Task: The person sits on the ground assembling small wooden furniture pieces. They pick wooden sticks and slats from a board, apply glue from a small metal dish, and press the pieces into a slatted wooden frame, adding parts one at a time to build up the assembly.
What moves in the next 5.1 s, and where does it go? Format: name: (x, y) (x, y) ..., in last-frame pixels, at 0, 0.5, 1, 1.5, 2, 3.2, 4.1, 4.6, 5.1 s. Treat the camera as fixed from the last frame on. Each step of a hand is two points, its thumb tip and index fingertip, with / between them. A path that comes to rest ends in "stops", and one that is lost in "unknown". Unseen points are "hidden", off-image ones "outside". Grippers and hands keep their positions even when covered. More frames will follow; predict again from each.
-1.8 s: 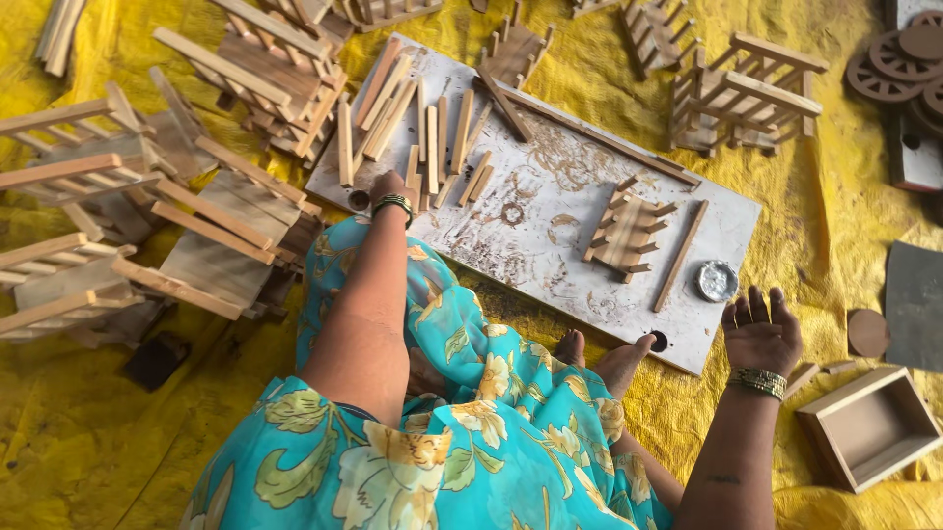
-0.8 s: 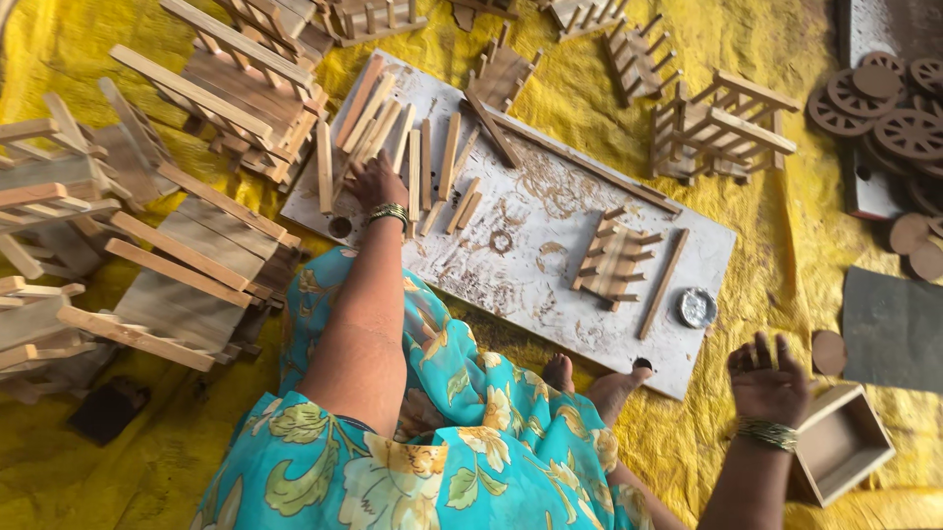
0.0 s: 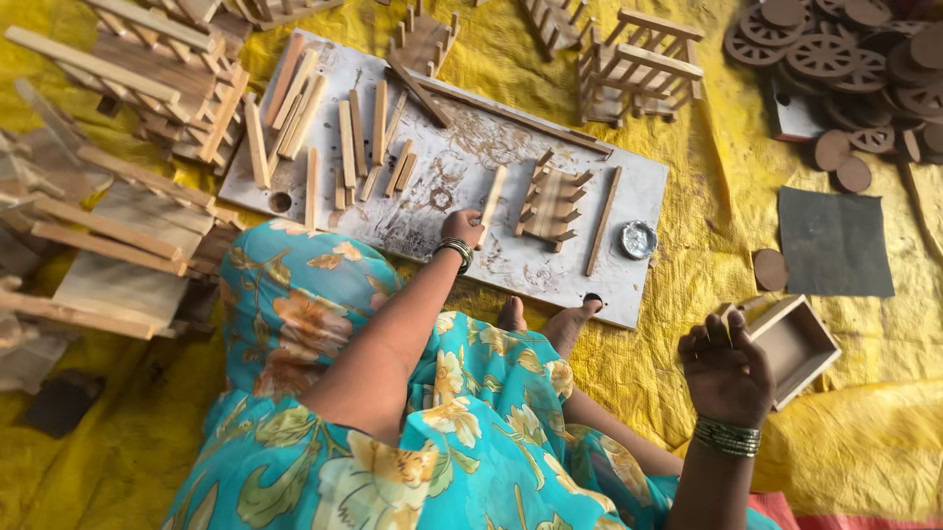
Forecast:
pale wooden stick: (491, 205) (488, 213) (488, 213) (488, 213) (488, 213) (495, 207) (445, 201) stops
light brown wooden stick: (358, 132) (358, 132) (359, 128) (435, 161) (482, 202) (489, 204) (435, 199) stops
left hand: (489, 221)/(486, 209) (364, 171)/(363, 162) (367, 160)/(360, 154) (433, 188)/(427, 193) (472, 234)/(460, 222) (492, 244)/(471, 212) (436, 208)/(436, 225) (470, 266)/(460, 268) (479, 271)/(470, 274)
right hand: (751, 340)/(736, 325) (733, 338)/(720, 324) (738, 344)/(727, 329) (720, 338)/(714, 319) (725, 331)/(718, 315) (726, 328)/(719, 312) (696, 320)/(691, 306) (529, 258)/(531, 234) (523, 263)/(512, 230)

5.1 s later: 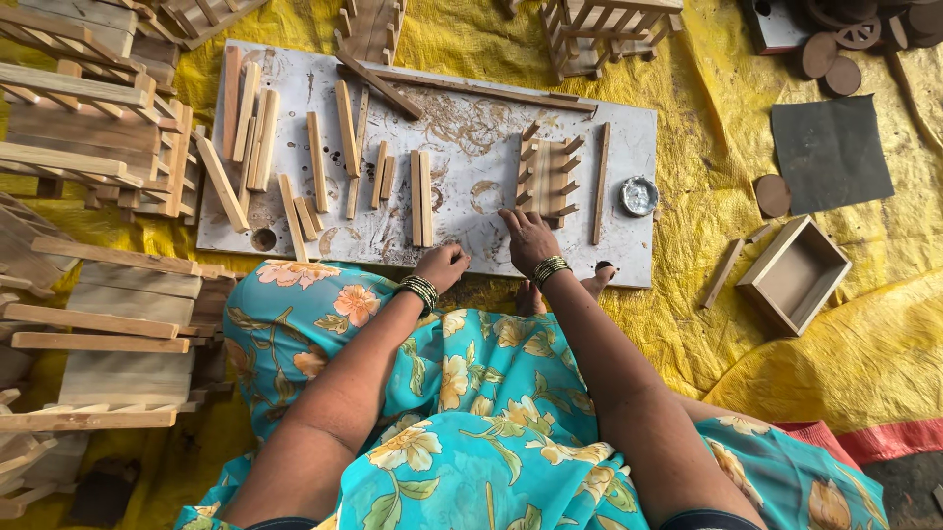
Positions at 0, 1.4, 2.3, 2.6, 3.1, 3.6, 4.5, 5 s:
slatted wooden frame with upright pegs: (545, 177) (535, 211) stops
left hand: (474, 256)/(465, 261) (465, 255)/(458, 261) (458, 262)/(452, 270) (458, 264)/(453, 272) (466, 253)/(459, 260) (491, 315)/(485, 298) (482, 345)/(475, 334) (540, 278)/(533, 270)
right hand: (516, 240)/(499, 208) (650, 233)/(648, 202) (636, 247)/(625, 230) (622, 255)/(620, 240) (686, 214)/(694, 188) (731, 286)/(724, 265) (716, 261)/(714, 208) (757, 264)/(751, 225)

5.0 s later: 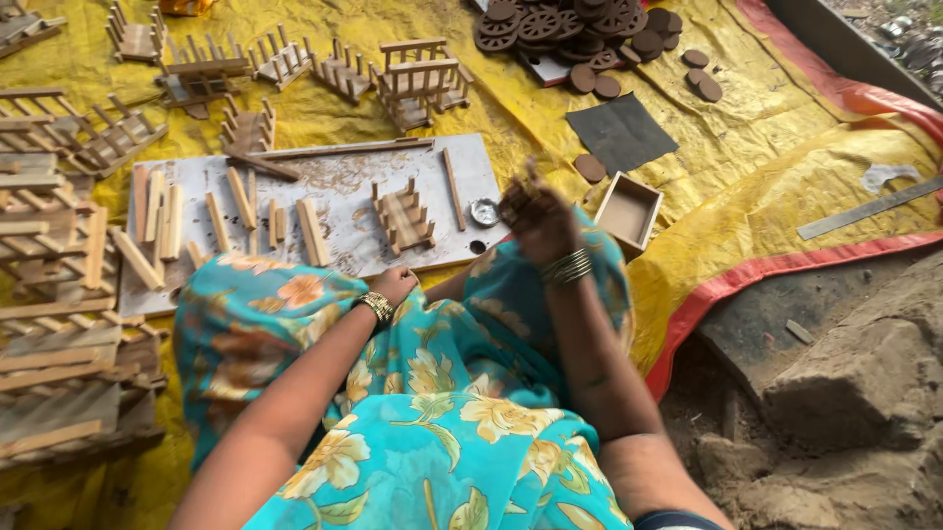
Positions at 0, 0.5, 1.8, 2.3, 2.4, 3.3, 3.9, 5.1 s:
left hand: (428, 272)/(424, 271) (453, 258)/(437, 257) (442, 339)/(448, 331) (410, 323)/(413, 316) (398, 308)/(404, 300) (452, 366)/(463, 353) (456, 358)/(469, 342) (450, 358)/(463, 343)
right hand: (540, 183)/(528, 161) (506, 202)/(493, 192) (563, 197)/(559, 193) (499, 230)/(494, 212) (504, 239)/(495, 221) (528, 236)/(509, 221) (487, 248)/(485, 227) (490, 250)/(489, 229)

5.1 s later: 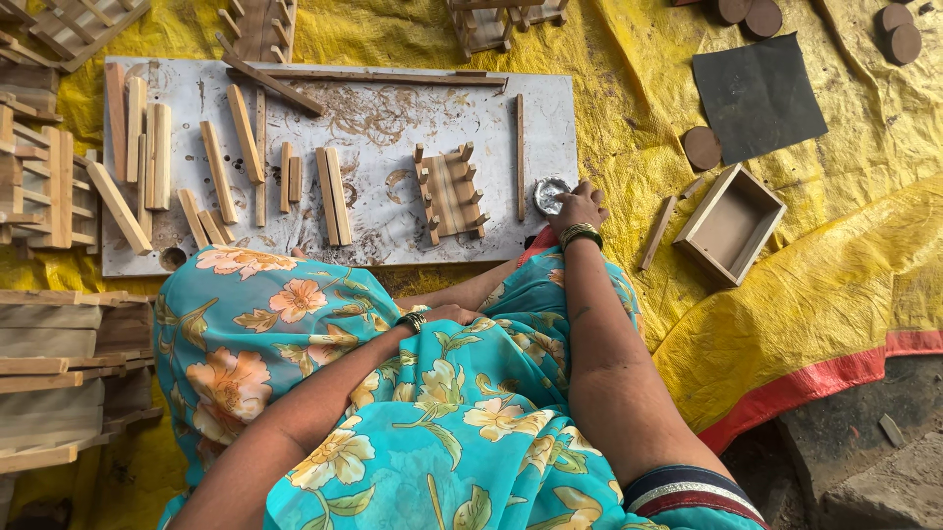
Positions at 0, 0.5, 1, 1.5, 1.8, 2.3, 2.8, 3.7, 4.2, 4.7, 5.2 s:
left hand: (478, 348)/(495, 329) (489, 345)/(507, 326) (426, 277)/(442, 268) (467, 322)/(469, 288) (468, 322)/(472, 291) (471, 325)/(482, 301) (488, 330)/(491, 335) (495, 336)/(495, 342) stops
right hand: (547, 221)/(552, 193) (567, 201)/(562, 172) (565, 200)/(564, 175) (534, 214)/(536, 182) (537, 214)/(532, 196) (562, 195)/(553, 168) (524, 180)/(495, 147) (476, 178)/(440, 156) (475, 181)/(439, 156) (484, 184)/(447, 175) (483, 198)/(447, 185)

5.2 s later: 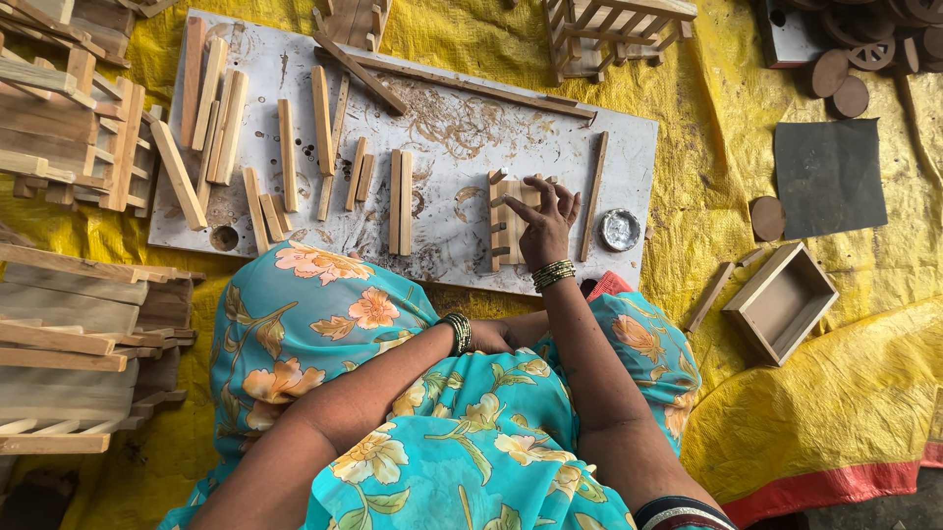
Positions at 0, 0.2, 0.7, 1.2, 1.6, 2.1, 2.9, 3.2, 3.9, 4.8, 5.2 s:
left hand: (523, 363)/(522, 367) (526, 364)/(526, 366) (524, 364)/(522, 369) (525, 364)/(524, 366) (523, 362)/(521, 366) (522, 360)/(519, 360) (505, 351)/(506, 360) (506, 354)/(508, 364) (514, 357)/(514, 366) stops
right hand: (537, 223)/(505, 204) (538, 223)/(508, 199) (528, 228)/(500, 214) (529, 222)/(501, 209) (528, 217)/(506, 198) (531, 212)/(506, 186) (645, 252)/(632, 220) (632, 252)/(621, 217) (596, 255)/(609, 225) (599, 250)/(618, 224) (613, 241)/(621, 219)

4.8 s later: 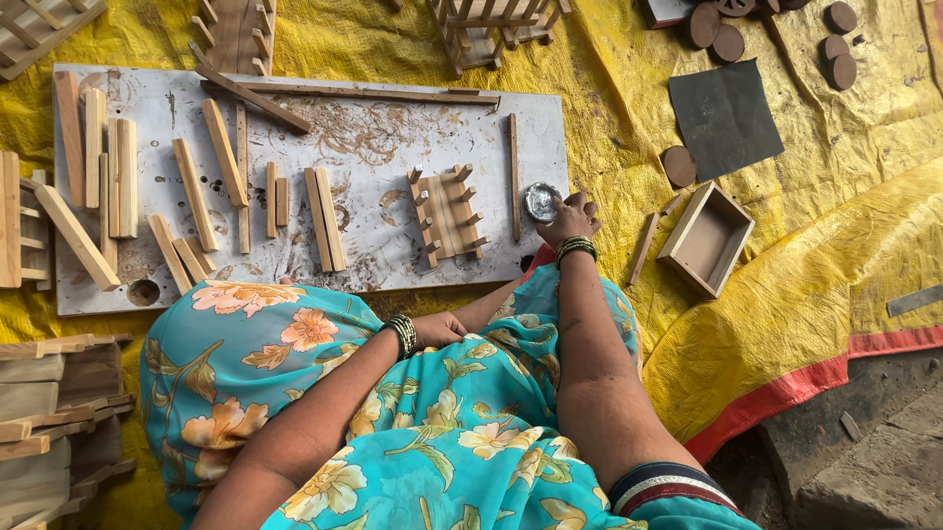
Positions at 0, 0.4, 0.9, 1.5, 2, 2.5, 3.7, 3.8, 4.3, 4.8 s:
left hand: (478, 346)/(482, 355) (480, 344)/(483, 353) (484, 342)/(480, 351) (484, 348)/(484, 351) (486, 347)/(488, 348) (478, 349)/(482, 354) (477, 346)/(481, 353) (476, 344)/(481, 351) (461, 327)/(468, 323) (466, 357)/(479, 339)
right hand: (536, 227)/(549, 198) (546, 216)/(550, 194) (501, 214)/(468, 195) (466, 219)/(431, 198) (465, 221)/(431, 200) (592, 204)/(568, 176) (512, 215)/(515, 193) (514, 215)/(517, 196) (540, 200)/(537, 183) (559, 196)/(584, 148)

